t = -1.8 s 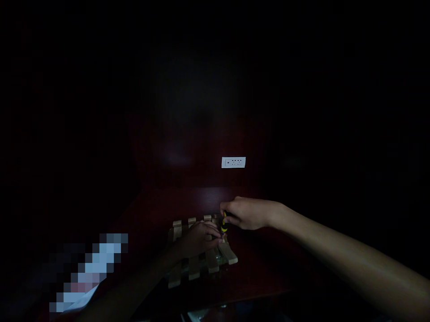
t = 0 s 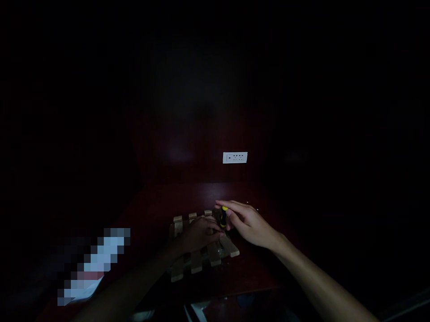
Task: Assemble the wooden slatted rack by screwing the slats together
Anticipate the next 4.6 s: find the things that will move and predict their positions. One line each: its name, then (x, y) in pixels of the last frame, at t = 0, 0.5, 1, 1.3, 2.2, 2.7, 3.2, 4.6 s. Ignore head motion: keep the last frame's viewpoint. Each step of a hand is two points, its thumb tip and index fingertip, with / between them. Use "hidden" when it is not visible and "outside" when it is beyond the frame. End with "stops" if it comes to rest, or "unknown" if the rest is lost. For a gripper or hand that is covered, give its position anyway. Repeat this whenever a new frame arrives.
right hand: (228, 213)/(215, 203) (224, 206)/(217, 200) (225, 206)/(220, 198) (228, 207)/(223, 199) (229, 207)/(226, 201) (227, 209)/(223, 203) (224, 212)/(219, 205) (222, 215)/(219, 204)

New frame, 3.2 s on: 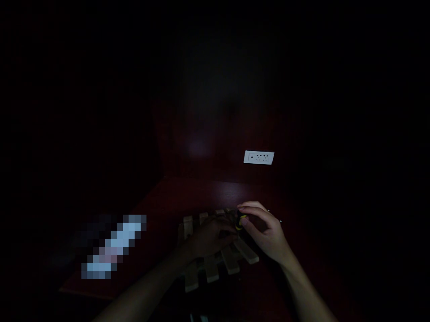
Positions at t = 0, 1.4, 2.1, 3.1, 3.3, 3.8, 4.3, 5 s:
right hand: (243, 220)/(238, 211) (240, 222)/(238, 209) (242, 229)/(241, 211) (239, 228)/(238, 209) (239, 228)/(239, 208) (249, 227)/(241, 215) (244, 227)/(244, 228) (241, 235)/(241, 228)

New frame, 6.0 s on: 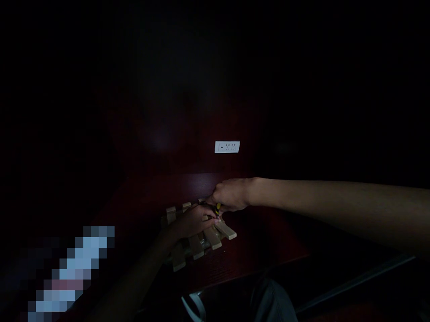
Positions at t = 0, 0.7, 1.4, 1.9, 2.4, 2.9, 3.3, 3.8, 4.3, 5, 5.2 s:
right hand: (222, 212)/(215, 209) (225, 214)/(219, 209) (222, 214)/(222, 208) (224, 211)/(219, 208) (224, 214)/(224, 208) (221, 209)/(223, 208) stops

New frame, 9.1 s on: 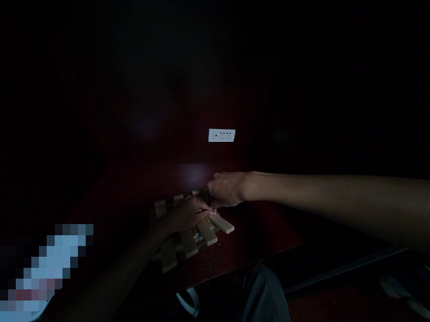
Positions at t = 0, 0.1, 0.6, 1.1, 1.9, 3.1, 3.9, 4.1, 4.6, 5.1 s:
right hand: (215, 207)/(218, 201) (217, 208)/(218, 200) (225, 208)/(219, 201) (218, 204)/(217, 200) (220, 205)/(217, 202) (218, 205)/(216, 202) (224, 205)/(215, 202) (220, 201)/(218, 198) (219, 204)/(220, 200) (218, 205)/(219, 202)

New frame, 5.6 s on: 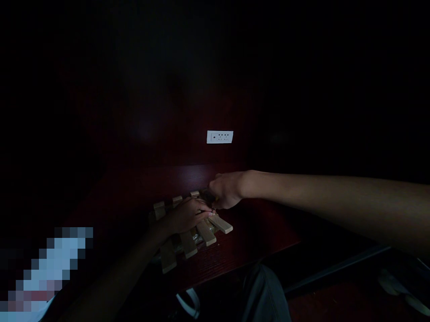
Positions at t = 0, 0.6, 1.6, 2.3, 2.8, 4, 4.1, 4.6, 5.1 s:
right hand: (219, 212)/(218, 201) (216, 207)/(213, 205) (218, 204)/(213, 204) (218, 207)/(217, 202) (215, 207)/(215, 203) (218, 204)/(213, 203) stops

